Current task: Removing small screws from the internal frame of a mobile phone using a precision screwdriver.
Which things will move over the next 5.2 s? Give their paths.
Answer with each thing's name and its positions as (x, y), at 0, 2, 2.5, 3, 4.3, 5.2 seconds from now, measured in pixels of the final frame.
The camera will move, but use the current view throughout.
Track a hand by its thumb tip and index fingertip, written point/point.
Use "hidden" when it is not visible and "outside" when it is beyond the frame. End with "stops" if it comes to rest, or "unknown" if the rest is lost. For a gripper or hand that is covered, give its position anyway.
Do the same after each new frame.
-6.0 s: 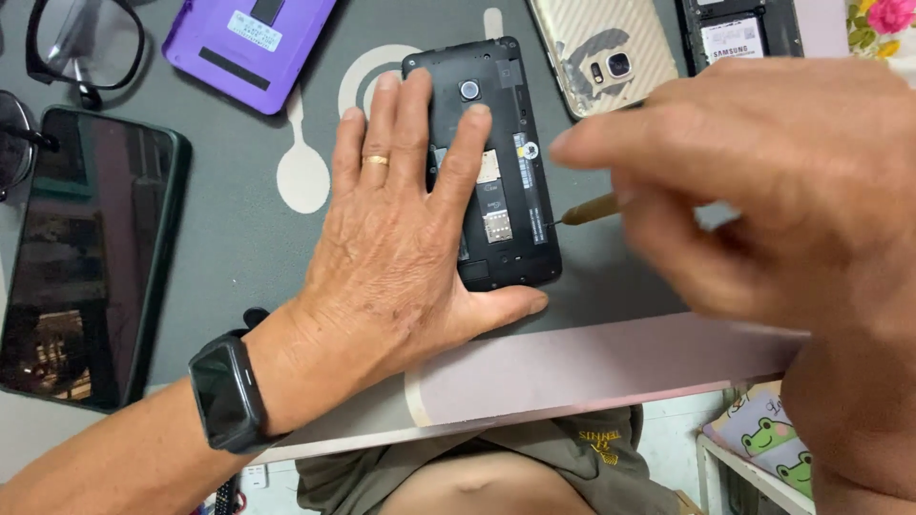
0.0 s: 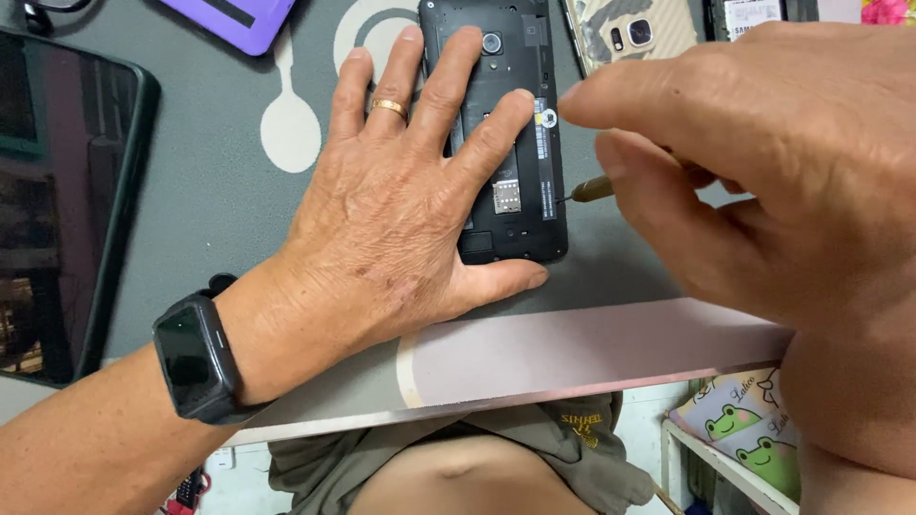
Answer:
gold precision screwdriver: hidden hidden hidden (606, 190) (610, 186) (608, 36)

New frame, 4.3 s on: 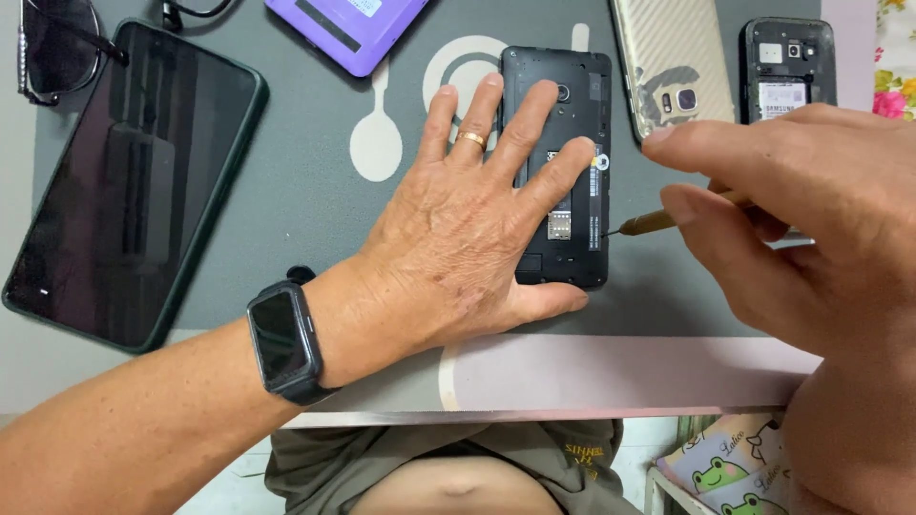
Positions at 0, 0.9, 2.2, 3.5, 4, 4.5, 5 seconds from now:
gold precision screwdriver: (663, 219) (674, 91) (651, 105) (678, 90) (653, 98) (637, 109) (649, 111)
right hand: (678, 185)/(656, 144) (738, 9)/outside (709, 25)/(668, 8) outside (711, 19)/outside (674, 19)/(630, 28) (680, 11)/(645, 7)

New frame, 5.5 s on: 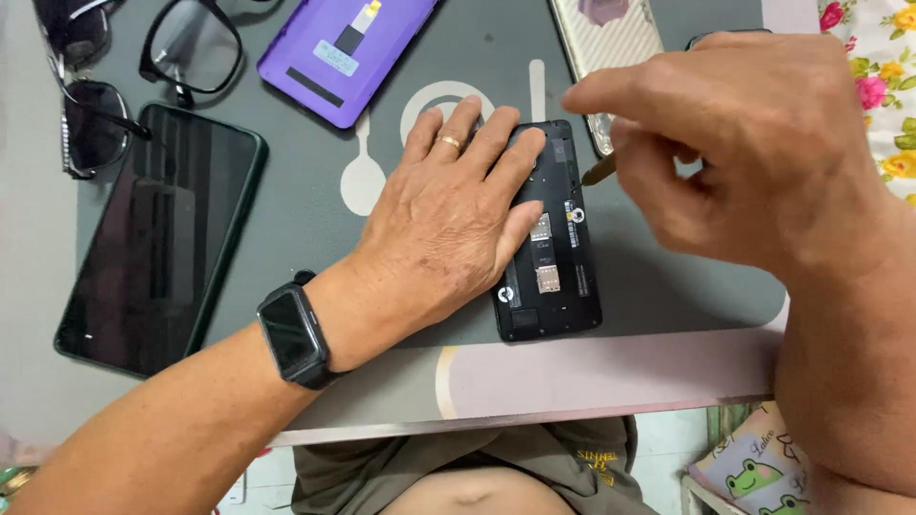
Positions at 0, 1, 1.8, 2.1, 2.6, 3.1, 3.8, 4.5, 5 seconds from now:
right hand: (648, 111)/(580, 117) (654, 133)/(575, 123) (617, 120)/(590, 110) (627, 113)/(588, 120) (628, 114)/(586, 122) (650, 125)/(583, 121) (662, 150)/(592, 89) (610, 120)/(596, 99) (600, 121)/(600, 95)

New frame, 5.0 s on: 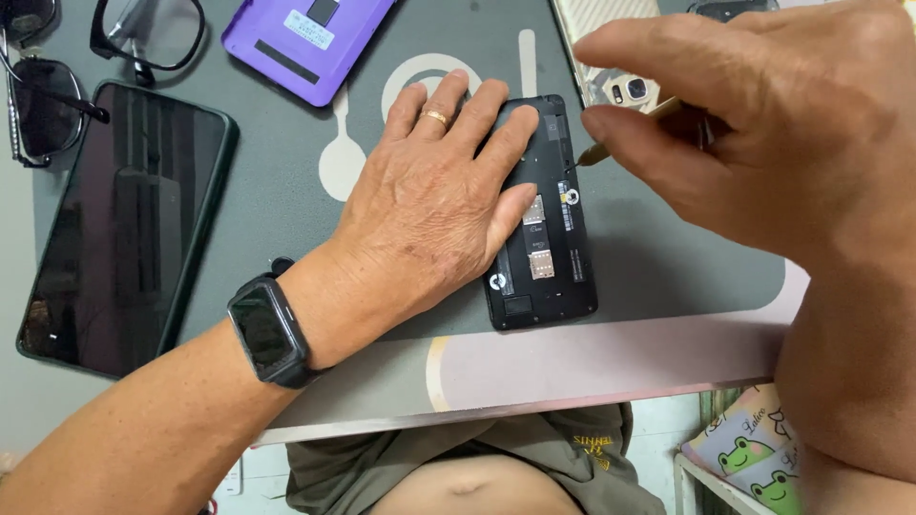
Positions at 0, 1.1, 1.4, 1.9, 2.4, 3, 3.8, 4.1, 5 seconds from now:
right hand: (591, 93)/(591, 64) (625, 72)/(581, 73) (657, 91)/(575, 77) (630, 102)/(573, 55) (632, 101)/(579, 68) (633, 90)/(579, 73) (636, 93)/(581, 80) (619, 93)/(584, 77) (660, 98)/(573, 83)

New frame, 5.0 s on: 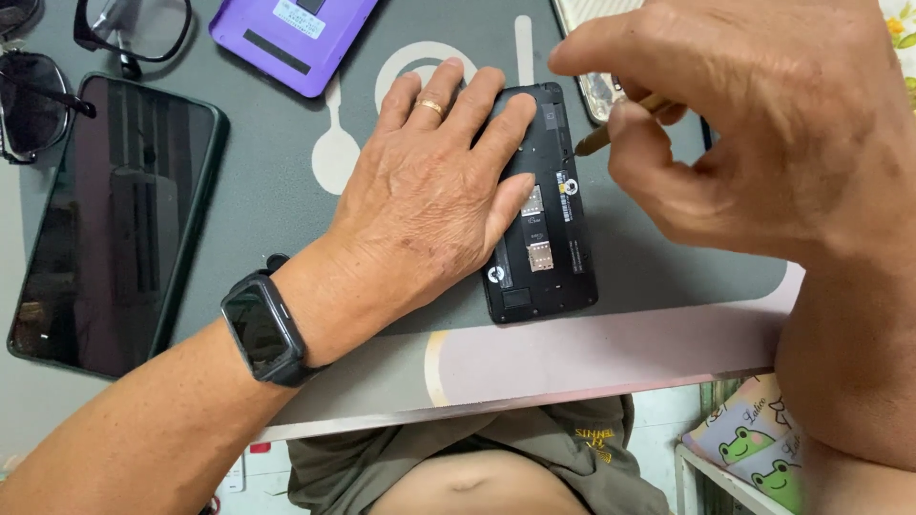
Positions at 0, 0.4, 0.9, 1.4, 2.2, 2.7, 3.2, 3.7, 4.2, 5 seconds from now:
right hand: (659, 84)/(569, 69) (640, 73)/(573, 74) (616, 65)/(583, 59) (642, 80)/(589, 64) (612, 73)/(586, 61) (648, 84)/(580, 60) (654, 70)/(570, 69) (651, 70)/(572, 68) (633, 50)/(586, 52) (620, 53)/(579, 63)

